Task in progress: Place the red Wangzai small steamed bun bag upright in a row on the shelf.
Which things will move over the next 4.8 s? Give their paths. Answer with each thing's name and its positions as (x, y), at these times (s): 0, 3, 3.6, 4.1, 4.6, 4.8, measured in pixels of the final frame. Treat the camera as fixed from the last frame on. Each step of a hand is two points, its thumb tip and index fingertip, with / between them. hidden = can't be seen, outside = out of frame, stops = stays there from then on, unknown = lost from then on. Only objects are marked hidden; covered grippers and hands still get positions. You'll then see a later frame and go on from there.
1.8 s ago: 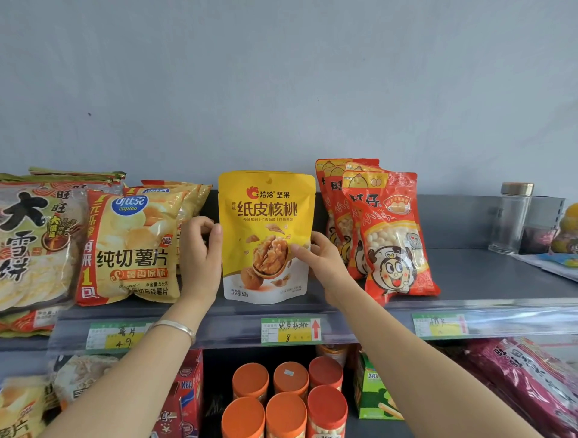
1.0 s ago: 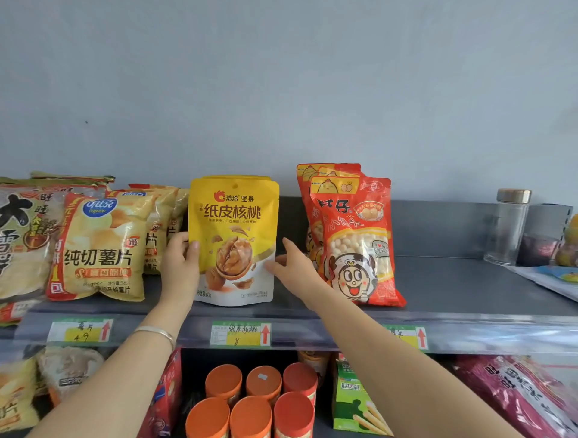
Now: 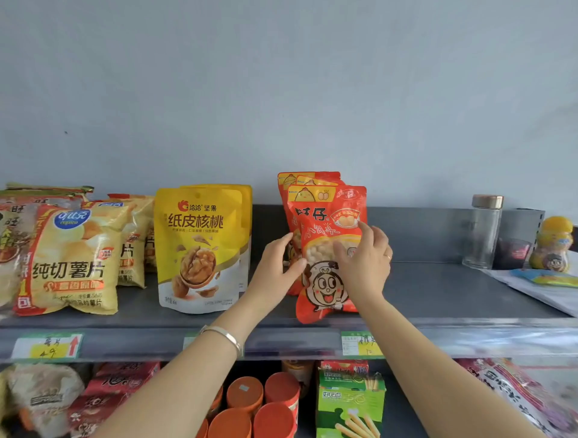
red Wangzai steamed bun bag: (330, 253) (326, 259) (327, 267) (353, 260) (356, 241) (356, 241)
red Wangzai steamed bun bag: (291, 212) (314, 187) (312, 262) stops
left hand: (306, 257)/(297, 230) (292, 183)/(298, 188) (307, 199)/(310, 204) (312, 193)/(308, 201) (307, 189)/(297, 190) (296, 182)/(287, 170)
right hand: (340, 241)/(359, 222) (329, 170)/(325, 171) (317, 195)/(326, 196) (331, 186)/(332, 194) (330, 177)/(329, 177) (304, 180)/(303, 178)

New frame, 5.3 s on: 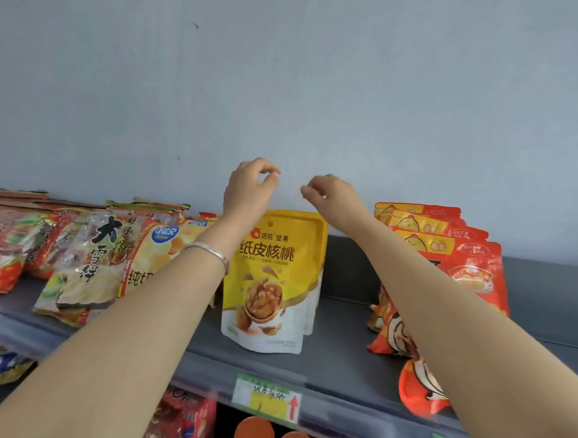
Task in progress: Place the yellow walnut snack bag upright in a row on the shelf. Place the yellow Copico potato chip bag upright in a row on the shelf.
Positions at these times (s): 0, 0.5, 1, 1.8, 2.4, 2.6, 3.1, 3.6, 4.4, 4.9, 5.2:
yellow walnut snack bag: (269, 284) (271, 281) (281, 282) (286, 262) stops
yellow Copico potato chip bag: (158, 253) (158, 253) (158, 253) (158, 253) (158, 253) (158, 253) (158, 253) (155, 277) (166, 281) stops
yellow Copico potato chip bag: (206, 264) (206, 264) (206, 264) (206, 264) (206, 264) (206, 264) (206, 264) (206, 264) (198, 228) (211, 234) (216, 234)
left hand: (273, 172)/(281, 172) (239, 218)/(273, 232) (240, 209)/(257, 213) (281, 204)/(280, 208) (284, 200)/(287, 205) (272, 194)/(279, 196) (203, 189)/(214, 189) (174, 228)/(172, 219) (174, 208)/(182, 206) (209, 217)/(220, 208) (213, 219)/(218, 223)
right hand: (302, 184)/(305, 193) (265, 229)/(283, 219) (276, 206)/(291, 222) (309, 216)/(310, 215) (316, 212)/(318, 214) (305, 198)/(307, 201) (213, 198)/(216, 201) (163, 237)/(178, 218) (196, 221)/(204, 211) (206, 232)/(207, 221) (211, 229)/(214, 226)

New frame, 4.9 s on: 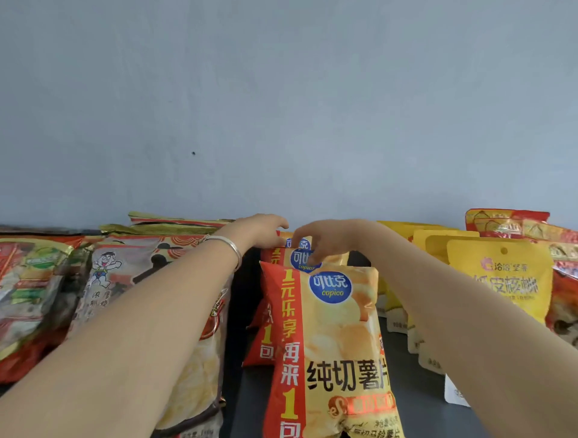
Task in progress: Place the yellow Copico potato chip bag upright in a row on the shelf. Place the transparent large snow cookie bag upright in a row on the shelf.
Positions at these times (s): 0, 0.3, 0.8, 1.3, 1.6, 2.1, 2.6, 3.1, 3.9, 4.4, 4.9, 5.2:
transparent large snow cookie bag: (135, 280) (135, 280) (135, 280) (135, 280) (135, 280) (135, 280) (171, 317) (122, 332) (120, 339) (114, 338) stops
transparent large snow cookie bag: hidden hidden hidden hidden hidden (171, 413) (171, 413) (171, 413) (171, 413) (200, 234) (185, 246) (179, 244)
left hand: (286, 238)/(286, 224) (292, 240)/(287, 243) (285, 230)/(272, 226) (292, 228)/(286, 216) (266, 215)/(267, 212) (164, 235)/(164, 211) (136, 327)/(75, 282) (65, 307)/(57, 290) (46, 270)/(42, 254) (120, 221)/(128, 218) (119, 227)/(114, 238) (117, 229)/(116, 237)
right hand: (307, 262)/(292, 245) (309, 257)/(299, 250) (297, 235)/(293, 223) (303, 236)/(298, 225) (270, 226)/(268, 223) (175, 252)/(184, 234) (160, 307)/(228, 258) (128, 295)/(190, 269) (173, 257)/(211, 256) (175, 218)/(177, 216) (161, 226)/(164, 231) (154, 222)/(164, 225)

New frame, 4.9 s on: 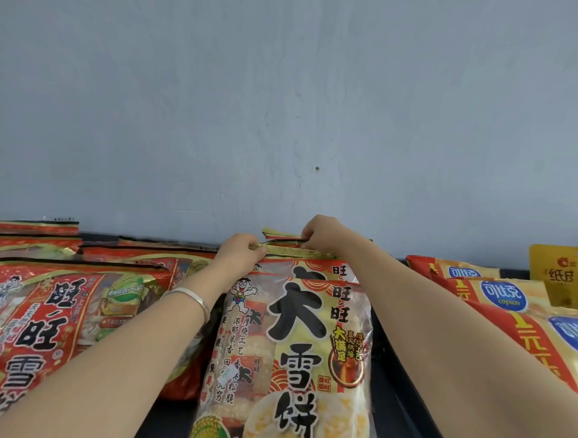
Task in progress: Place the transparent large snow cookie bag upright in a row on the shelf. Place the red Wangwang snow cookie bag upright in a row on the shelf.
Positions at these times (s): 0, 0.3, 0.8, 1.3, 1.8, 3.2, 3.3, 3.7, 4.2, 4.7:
transparent large snow cookie bag: (291, 361) (291, 361) (291, 361) (291, 361) (293, 380) (334, 353) stops
red Wangwang snow cookie bag: (63, 325) (63, 325) (63, 325) (63, 325) (63, 325) outside outside outside outside outside
red Wangwang snow cookie bag: (163, 259) (163, 259) (163, 259) (163, 259) (163, 259) (163, 259) (163, 259) (163, 259) (140, 256) (129, 257)
left hand: (266, 246)/(259, 256) (263, 248)/(261, 256) (258, 247)/(257, 250) (247, 239)/(241, 238) (263, 314)/(238, 289) (41, 296)/(11, 256) (35, 290)/(4, 255) (70, 282)/(48, 253) (38, 231)/(86, 242) (89, 245)/(92, 245)
right hand: (301, 245)/(303, 250) (295, 241)/(300, 244) (308, 234)/(307, 234) (314, 223)/(312, 223) (280, 283)/(301, 290) (104, 274)/(144, 243) (108, 269)/(135, 261) (157, 254)/(163, 260) (145, 251)/(154, 250) (136, 245)/(142, 250)

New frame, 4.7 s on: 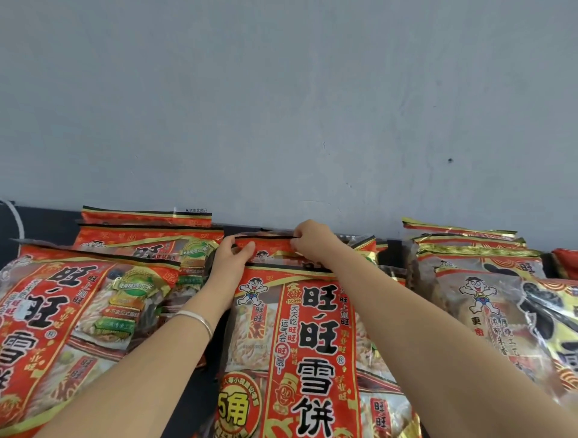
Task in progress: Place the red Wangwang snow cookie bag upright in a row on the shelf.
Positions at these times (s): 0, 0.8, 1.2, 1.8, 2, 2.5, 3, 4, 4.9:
red Wangwang snow cookie bag: (312, 357) (312, 357) (312, 357) (285, 396) (283, 393) (278, 406) (306, 416) (86, 276) (86, 276)
red Wangwang snow cookie bag: (289, 251) (291, 253) (285, 254) (328, 244) stops
red Wangwang snow cookie bag: (68, 330) (68, 330) (68, 330) (68, 330) (68, 330) (68, 330) (68, 330) (35, 344) (85, 330)
left hand: (255, 239)/(248, 239) (243, 233)/(245, 241) (241, 237)/(234, 243) (266, 282)/(270, 296) (261, 279)/(269, 288) (254, 284)/(227, 263) (279, 332)/(234, 275) (177, 302)/(178, 270) (41, 315)/(22, 258)
right hand: (292, 239)/(293, 244) (311, 226)/(307, 229) (303, 217)/(302, 215) (301, 261)/(299, 259) (300, 255)/(298, 254) (296, 253)/(297, 238) (305, 264)/(305, 252) (193, 228)/(199, 227) (119, 229)/(133, 244)

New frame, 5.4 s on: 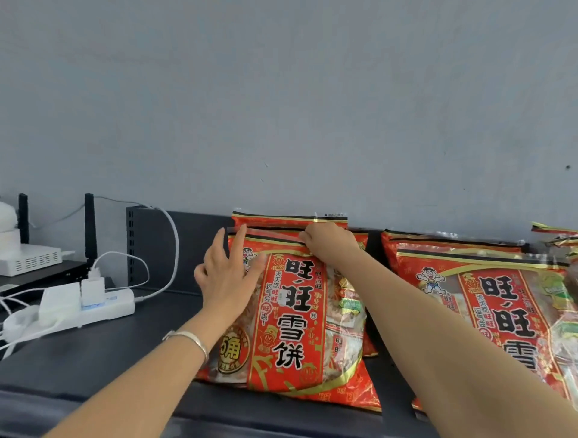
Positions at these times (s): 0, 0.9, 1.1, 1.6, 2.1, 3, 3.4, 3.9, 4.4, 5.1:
red Wangwang snow cookie bag: (289, 321) (288, 311) (288, 311) (288, 311) (288, 311) (288, 311) (294, 335) (295, 329) (302, 337) (298, 333)
red Wangwang snow cookie bag: (284, 235) (281, 239) (279, 239) (288, 247) (296, 245) (288, 241) (296, 237) stops
red Wangwang snow cookie bag: (289, 220) (289, 220) (289, 220) (283, 223) (301, 220) stops
left hand: (264, 249)/(243, 224) (263, 216)/(261, 222) (254, 219)/(250, 216) (247, 223)/(251, 228) (251, 218)/(256, 227) (240, 227)/(235, 225) (296, 281)/(286, 254) (305, 311)/(296, 278) (310, 336)/(290, 286) (296, 373)/(286, 303)
right hand: (300, 233)/(308, 242) (294, 221)/(295, 224) (287, 224)/(293, 226) (294, 220)/(296, 218) (310, 212)/(313, 213) (296, 226)/(303, 234) (304, 247)/(319, 261) (303, 239)/(316, 247) (306, 289)/(317, 261) (291, 355)/(300, 299)

